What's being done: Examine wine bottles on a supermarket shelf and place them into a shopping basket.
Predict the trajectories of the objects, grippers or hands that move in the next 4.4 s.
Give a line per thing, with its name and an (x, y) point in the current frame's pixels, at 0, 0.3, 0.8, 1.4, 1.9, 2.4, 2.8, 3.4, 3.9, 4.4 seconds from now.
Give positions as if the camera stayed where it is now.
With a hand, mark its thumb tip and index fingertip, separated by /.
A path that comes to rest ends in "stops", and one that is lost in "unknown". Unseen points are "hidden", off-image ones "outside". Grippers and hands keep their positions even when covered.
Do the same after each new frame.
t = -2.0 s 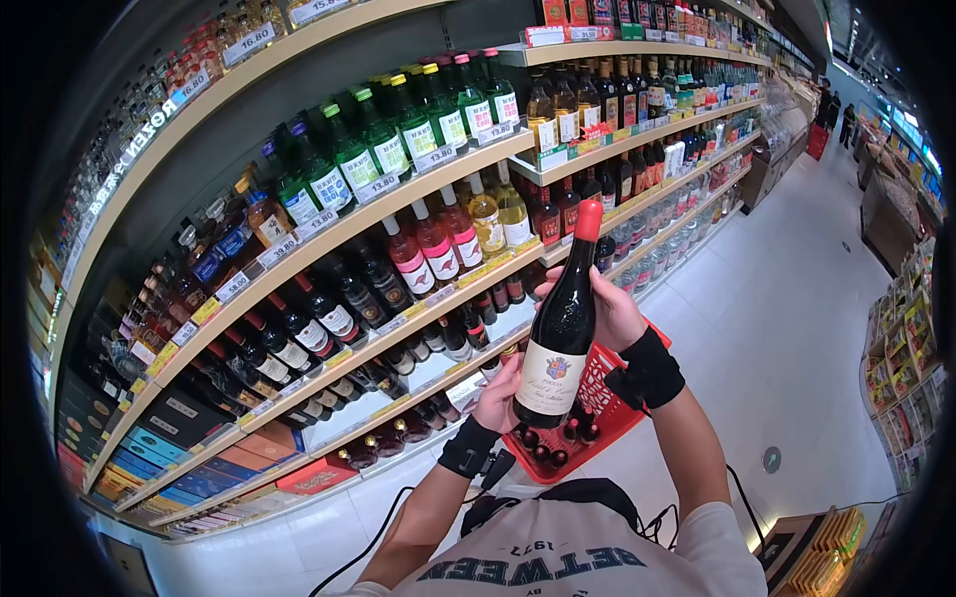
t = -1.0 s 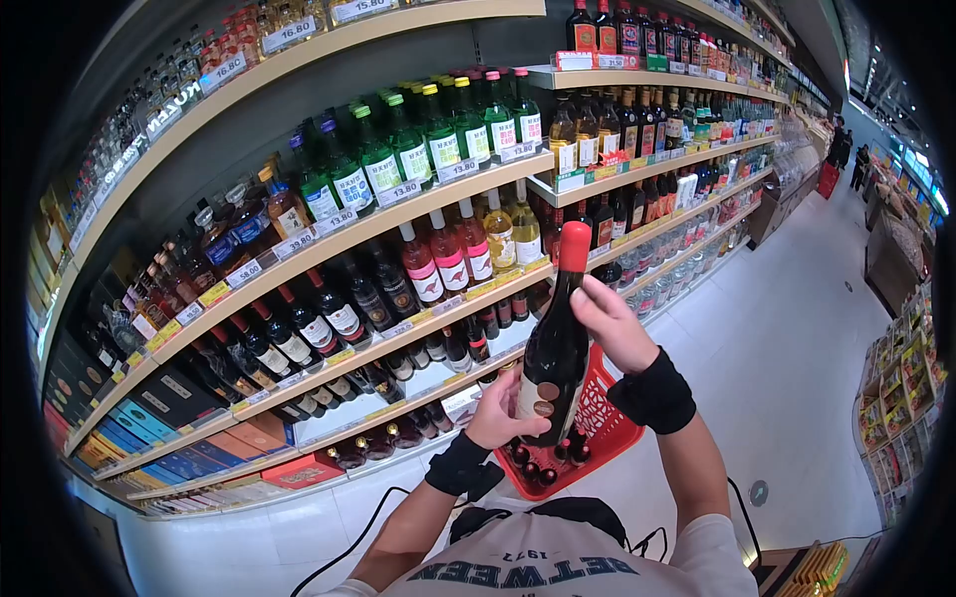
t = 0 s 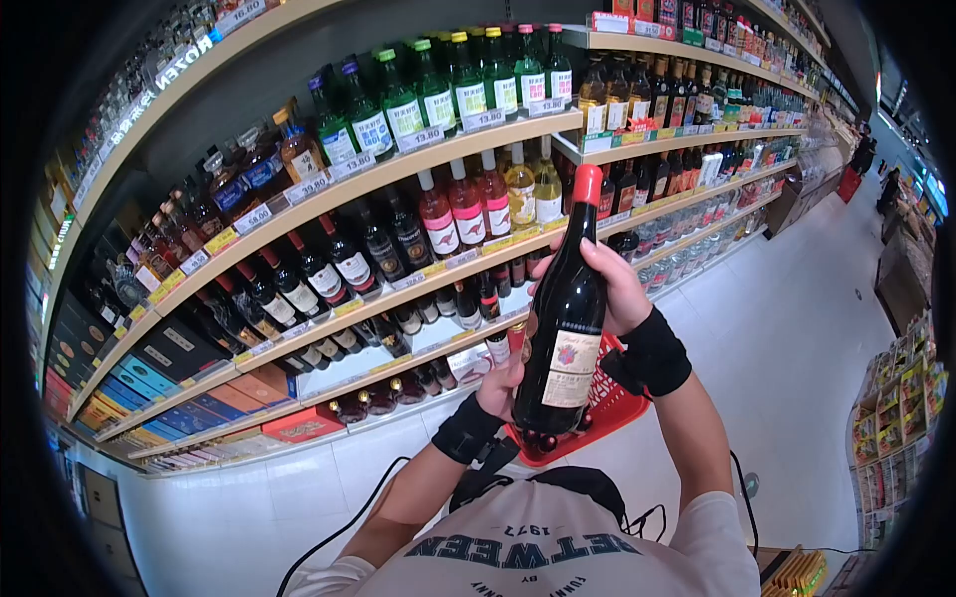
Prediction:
dark wine bottle with red wax cap and cream label: (566, 321) (560, 321) (573, 302) (572, 313) (578, 318) (578, 324) (575, 327) (571, 323) (575, 322) (579, 327)
left hand: (515, 368)/(561, 344) (517, 360)/(561, 339) (544, 368)/(542, 319) (538, 374)/(546, 331) (555, 387)/(550, 340) unknown
right hand: (586, 240)/(555, 245) (568, 251)/(553, 253) (579, 231)/(575, 239) (581, 244)/(572, 247) (596, 260)/(581, 251) (600, 263)/(580, 260) (597, 263)/(574, 263) (590, 262)/(575, 259) (594, 263)/(580, 261) (596, 266)/(581, 263)

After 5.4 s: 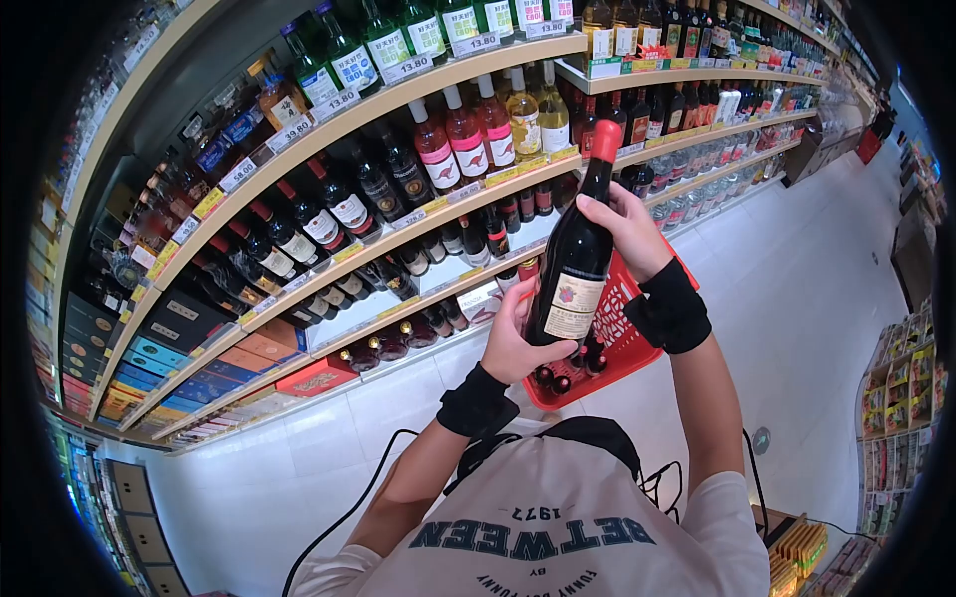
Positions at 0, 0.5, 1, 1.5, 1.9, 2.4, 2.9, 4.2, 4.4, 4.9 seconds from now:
dark wine bottle with red wax cap and cream label: (575, 261) (570, 267) (571, 277) (529, 292) (454, 321) (386, 351) (399, 347) (461, 337) (457, 309) (446, 262)
left hand: (573, 347)/(544, 280) (566, 348)/(532, 287) (534, 366)/(552, 298) (531, 356)/(491, 304) (458, 379)/(428, 325) (384, 395)/(376, 349) (395, 391)/(388, 346) (448, 365)/(445, 341) (451, 338)/(443, 311) (447, 282)/(435, 257)
right hand: (580, 199)/(579, 194) (572, 216)/(586, 209) (594, 225)/(582, 194) (541, 214)/(541, 231) (462, 263)/(467, 268) (389, 310)/(395, 317) (406, 308)/(410, 314) (472, 309)/(473, 316) (463, 283)/(466, 289) (443, 249)/(444, 251)

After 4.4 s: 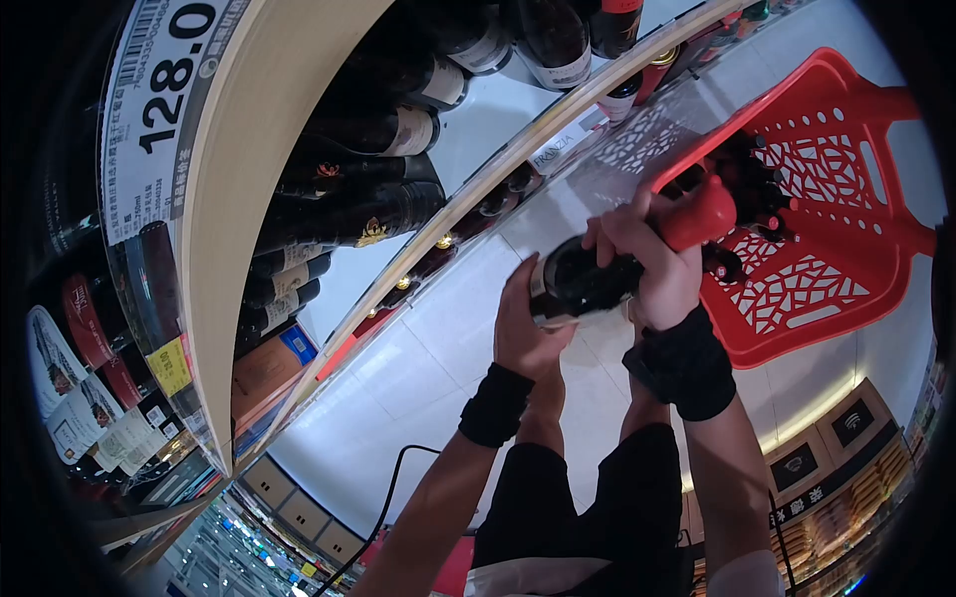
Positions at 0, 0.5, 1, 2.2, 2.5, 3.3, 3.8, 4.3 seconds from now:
dark wine bottle with red wax cap and cream label: (590, 278) (506, 147) (439, 126) (449, 100) stops
dark wine bottle with maroon and gold neck foil and white label: (550, 39) (550, 39) (550, 39) (550, 39) (540, 29) (531, 33) (534, 38) (526, 35)
left hand: (576, 322)/(531, 256) (525, 192)/(451, 130) (495, 148)/(445, 117) (507, 145)/(448, 116) (507, 150)/(451, 121) (501, 136)/(454, 110) (505, 143)/(457, 118) (502, 140)/(460, 118)
right hand: (613, 219)/(630, 241) (488, 113)/(495, 118) (394, 148)/(403, 123) (578, 89)/(612, 41) (539, 77)/(587, 32) (538, 83)/(575, 27) (554, 94)/(580, 30) (539, 89)/(569, 31)

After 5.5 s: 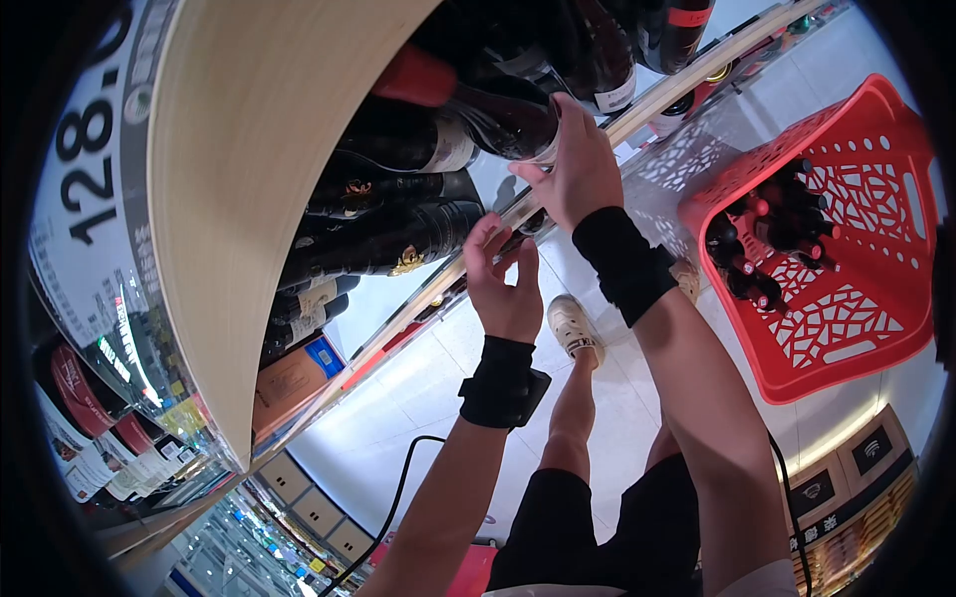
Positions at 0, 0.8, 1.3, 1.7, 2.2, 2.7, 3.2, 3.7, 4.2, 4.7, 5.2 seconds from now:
black-capped wine bottle with red kangaroo label: hidden hidden (769, 163) (769, 163) (769, 163) (769, 163) (769, 163) (770, 166) (762, 178) (796, 190) (842, 300)
left hand: (533, 242)/(493, 217) (520, 325)/(508, 302) (526, 347)/(523, 328) (658, 337)/(651, 329) (735, 313)/(733, 292) (765, 280)/(768, 260) (766, 282)/(769, 270) (764, 276)/(766, 267) (761, 278)/(764, 267) (761, 283)/(766, 258) (844, 315)/(878, 259)
right hand: (521, 166)/(559, 96) (622, 288)/(626, 291) (666, 349)/(664, 341) (734, 360)/(732, 355) (796, 339)/(793, 332) (803, 315)/(801, 309) (802, 229)/(818, 215) (789, 166)/(795, 161) (783, 178)/(787, 181) (829, 208)/(841, 214) (903, 383)/(908, 385)

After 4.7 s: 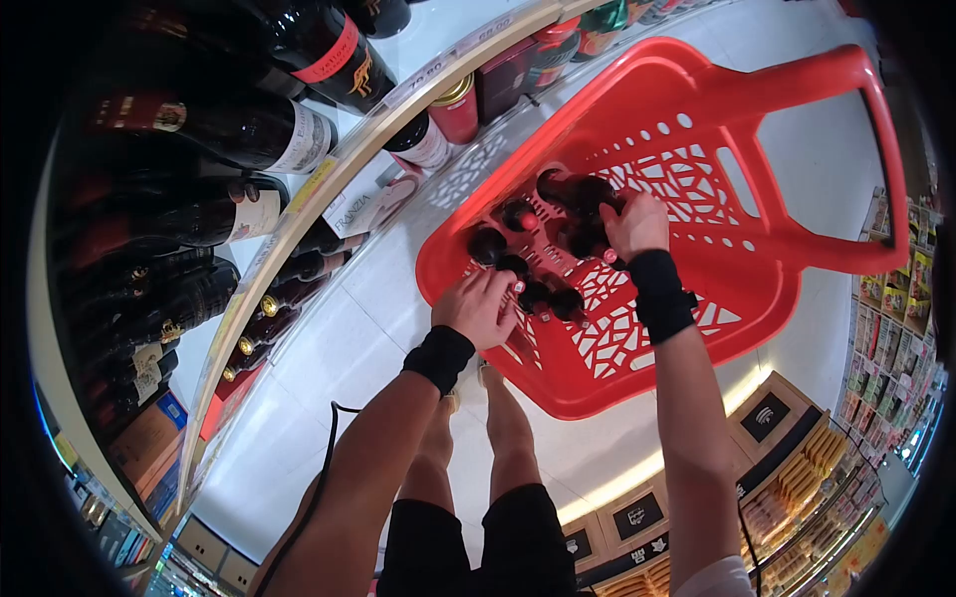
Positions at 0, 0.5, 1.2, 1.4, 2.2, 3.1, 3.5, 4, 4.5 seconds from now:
black-capped wine bottle with red kangaroo label: (583, 196) (624, 308) (742, 591) hidden hidden hidden hidden hidden hidden
left hand: (506, 305)/(508, 279) (607, 329)/(638, 260) unknown
right hand: (602, 209)/(624, 213) (692, 411)/(708, 409) unknown

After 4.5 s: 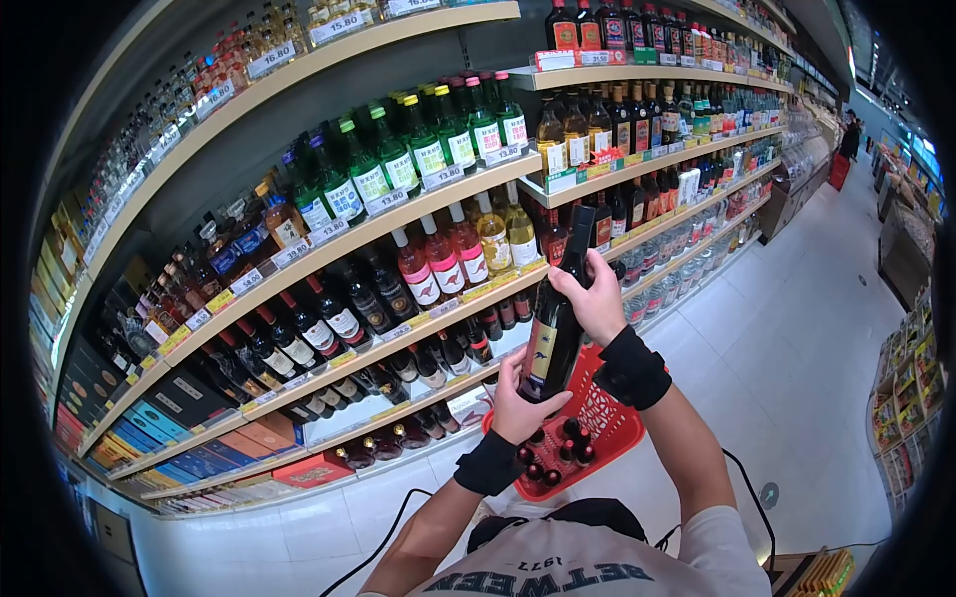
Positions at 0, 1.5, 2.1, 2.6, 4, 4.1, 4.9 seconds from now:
black-capped wine bottle with red kangaroo label: (556, 321) (562, 327) (561, 332) (556, 332) (550, 343) (552, 345) (558, 346)
left hand: (570, 395)/(529, 348) (519, 391)/(565, 367) (518, 389)/(567, 370) (511, 370)/(545, 364) (520, 401)/(551, 385) (528, 401)/(551, 384) (558, 402)/(509, 359)
right hand: (556, 269)/(563, 261) (579, 256)/(566, 256) (575, 257)/(562, 262) (575, 255)/(563, 262) (569, 278)/(551, 281) (569, 278)/(551, 279) (575, 289)/(572, 301)

